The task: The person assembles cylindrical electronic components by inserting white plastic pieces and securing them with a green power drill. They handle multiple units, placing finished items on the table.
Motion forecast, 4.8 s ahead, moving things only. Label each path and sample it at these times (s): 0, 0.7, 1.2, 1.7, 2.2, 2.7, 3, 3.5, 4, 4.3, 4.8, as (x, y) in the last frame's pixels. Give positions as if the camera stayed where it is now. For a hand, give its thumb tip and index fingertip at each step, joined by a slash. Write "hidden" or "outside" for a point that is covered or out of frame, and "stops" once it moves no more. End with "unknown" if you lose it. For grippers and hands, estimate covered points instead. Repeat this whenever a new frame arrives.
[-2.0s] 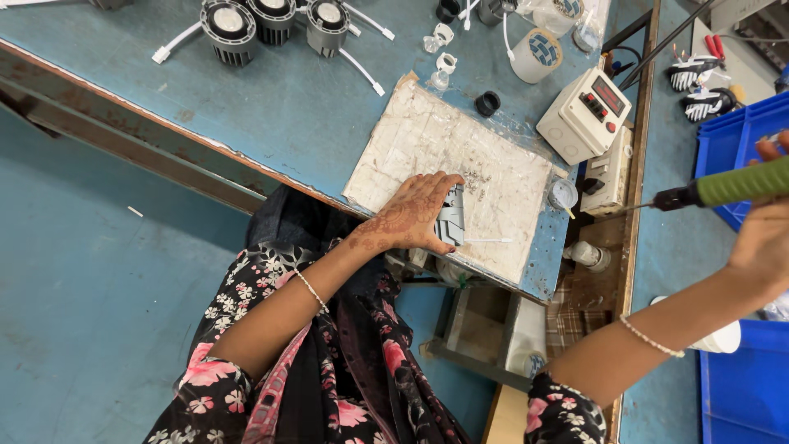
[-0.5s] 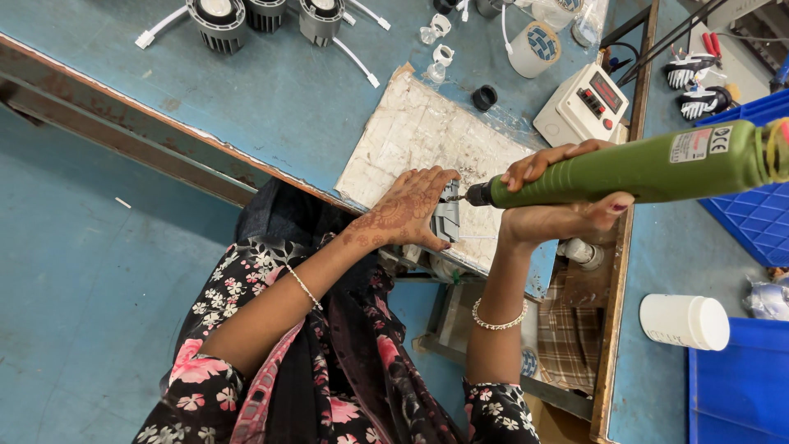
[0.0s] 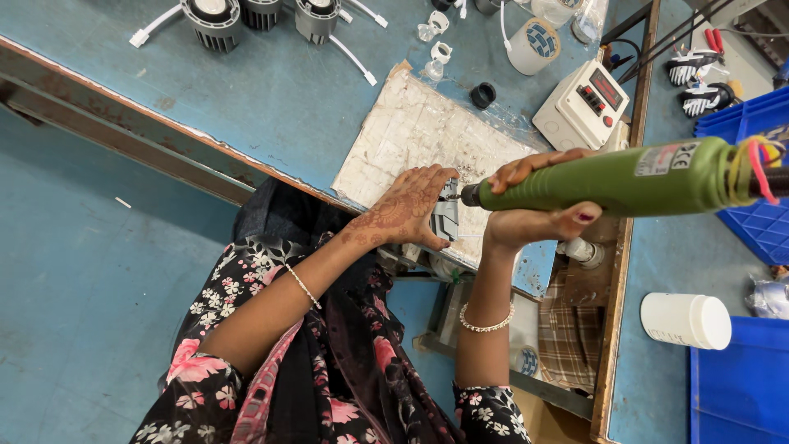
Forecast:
green electric screwdriver: (616, 180) (627, 156) (638, 163) (632, 163) (609, 177) (632, 157) (682, 127) (710, 130) (750, 138) (783, 152) (679, 169)
right hand: (592, 226)/(556, 161) (624, 201)/(571, 145) (629, 208)/(580, 149) (631, 214)/(575, 152) (606, 222)/(557, 161) (632, 206)/(579, 148) (698, 177)/(628, 125) (770, 163)/(685, 128) outside/(761, 107) (768, 195)/(765, 150) (444, 239)/(470, 213)

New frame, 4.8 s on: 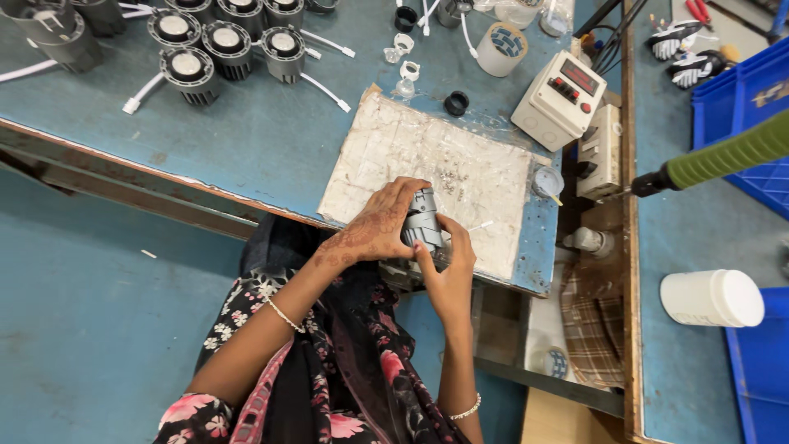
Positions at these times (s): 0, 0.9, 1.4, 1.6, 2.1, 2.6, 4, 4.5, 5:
green electric screwdriver: (740, 150) (740, 150) (740, 150) (740, 150) (740, 150) (740, 150) (740, 150) (740, 150) (666, 142)
left hand: (420, 257)/(426, 185) (433, 198)/(441, 194) (430, 199)/(434, 197) (426, 201)/(432, 199) (425, 201)/(433, 202) (426, 203)/(433, 200) (428, 206)/(432, 198) (425, 198)/(429, 195) (423, 199)/(430, 193)
right hand: (420, 245)/(443, 217) (408, 245)/(444, 216) (404, 248)/(440, 217) (403, 253)/(438, 220) (403, 258)/(437, 223) (404, 260)/(438, 224) (403, 255)/(438, 219) (535, 235)/(574, 213) (788, 121)/(725, 105)

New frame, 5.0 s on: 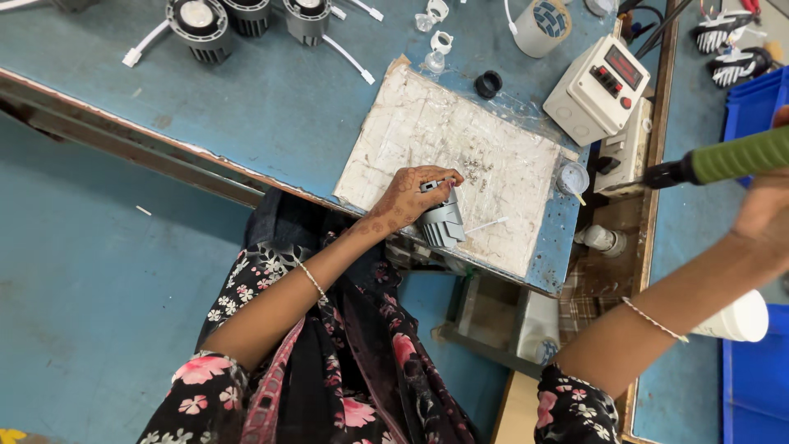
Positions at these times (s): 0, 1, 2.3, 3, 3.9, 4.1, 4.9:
green electric screwdriver: (742, 157) (620, 120) (609, 128) (692, 118) (736, 128) stops
grey cylindrical lamp housing with collar and white cable: (441, 215) (440, 212) (438, 213) (436, 212) (481, 259) (467, 263) (430, 281)
left hand: (451, 187)/(457, 179) (452, 183)/(459, 178) (452, 180)/(459, 180) (450, 183)/(460, 179) (460, 325)/(471, 188) (467, 350)/(474, 221) (448, 258)/(462, 244)
right hand: outside (652, 180)/(561, 129) (621, 194)/(538, 141) (739, 163)/(623, 118) (498, 297)/(475, 255) (504, 283)/(459, 253) (468, 282)/(416, 280)

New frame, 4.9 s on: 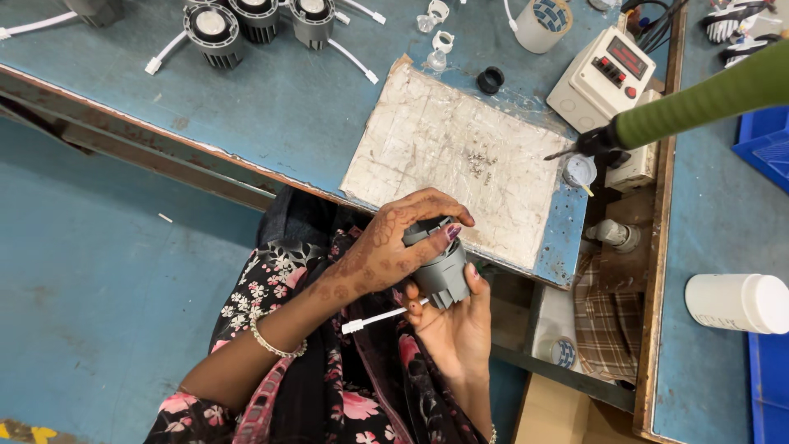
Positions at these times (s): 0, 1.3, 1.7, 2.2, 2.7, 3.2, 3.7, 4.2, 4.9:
grey cylindrical lamp housing with collar and white cable: (438, 263) (455, 215) (458, 198) (453, 202) (455, 201) (451, 201) stops
left hand: (454, 236)/(468, 224) (474, 192)/(485, 180) (463, 211)/(468, 157) (452, 183)/(453, 175) (450, 186)/(452, 180) (445, 182)/(450, 174) (451, 181)/(454, 175) stops
right hand: (476, 266)/(425, 265) (450, 233)/(472, 204) (451, 213)/(476, 196) (447, 213)/(471, 195) (449, 212)/(470, 194) (496, 185)/(499, 185) (492, 185)/(494, 178) (461, 186)/(462, 177) (461, 195)/(460, 182)

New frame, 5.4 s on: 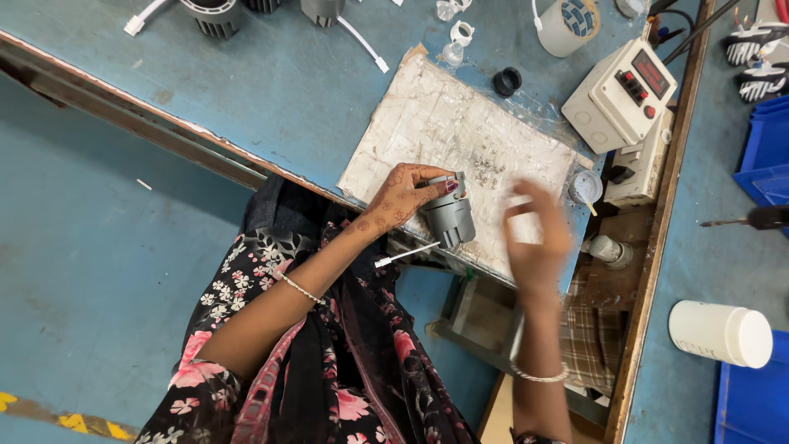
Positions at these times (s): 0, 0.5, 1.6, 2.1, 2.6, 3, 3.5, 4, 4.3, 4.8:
green electric screwdriver: (771, 218) (759, 152) (635, 148) (626, 151) (631, 155) (637, 174) (784, 309) stops
grey cylindrical lamp housing with collar and white cable: (449, 211) (446, 207) (447, 207) (446, 207) (445, 209) (443, 207) (444, 217) (430, 288) (431, 304) (446, 300)
left hand: (452, 186)/(454, 181) (448, 184)/(454, 179) (449, 185)/(454, 176) (450, 184)/(453, 176) (451, 186)/(451, 174) (450, 185)/(451, 174) (449, 206)/(455, 188) (507, 261)/(507, 254) (493, 275)/(471, 294) (509, 268)/(509, 258)
right hand: (514, 204)/(531, 181) (764, 207)/(754, 210) (695, 211)/(600, 134) (674, 213)/(578, 148) (651, 214)/(563, 148) (659, 205)/(563, 142) (540, 243)/(617, 211) (431, 310)/(412, 264) (431, 324)/(420, 264) (436, 323)/(441, 256)

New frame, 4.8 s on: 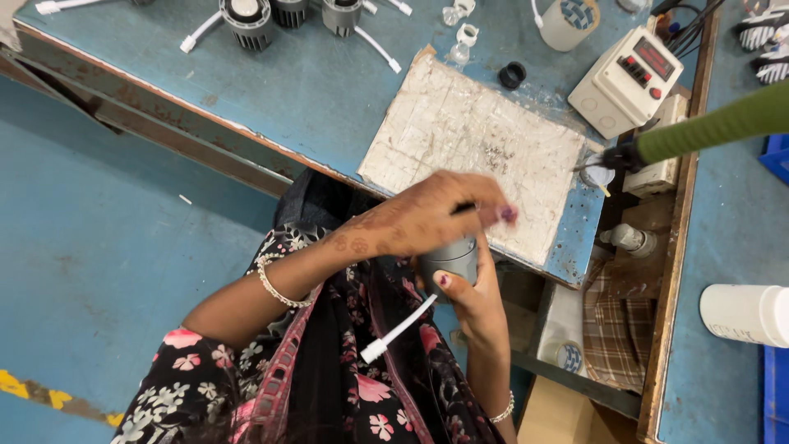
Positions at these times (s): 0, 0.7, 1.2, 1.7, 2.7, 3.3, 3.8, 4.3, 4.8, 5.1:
grey cylindrical lamp housing with collar and white cable: (449, 254) (399, 232) (370, 282) (383, 235) (105, 35) (23, 9) (105, 1) (190, 11) outside outside
left hand: (498, 208)/(503, 211) (419, 170)/(442, 167) (430, 217)/(453, 251) (358, 211)/(376, 165) (138, 45)/(95, 8) (25, 25)/outside (171, 23)/outside (232, 46)/(161, 3) (285, 48)/(229, 17) (298, 38)/(253, 2)
right hand: (441, 275)/(446, 226) (378, 263)/(425, 202) (349, 301)/(409, 239) (361, 255)/(433, 218) (420, 238)/(445, 219) (483, 218)/(488, 208) (500, 204)/(500, 200) (501, 202)/(501, 201) (497, 200)/(499, 196) (501, 198)/(503, 193)

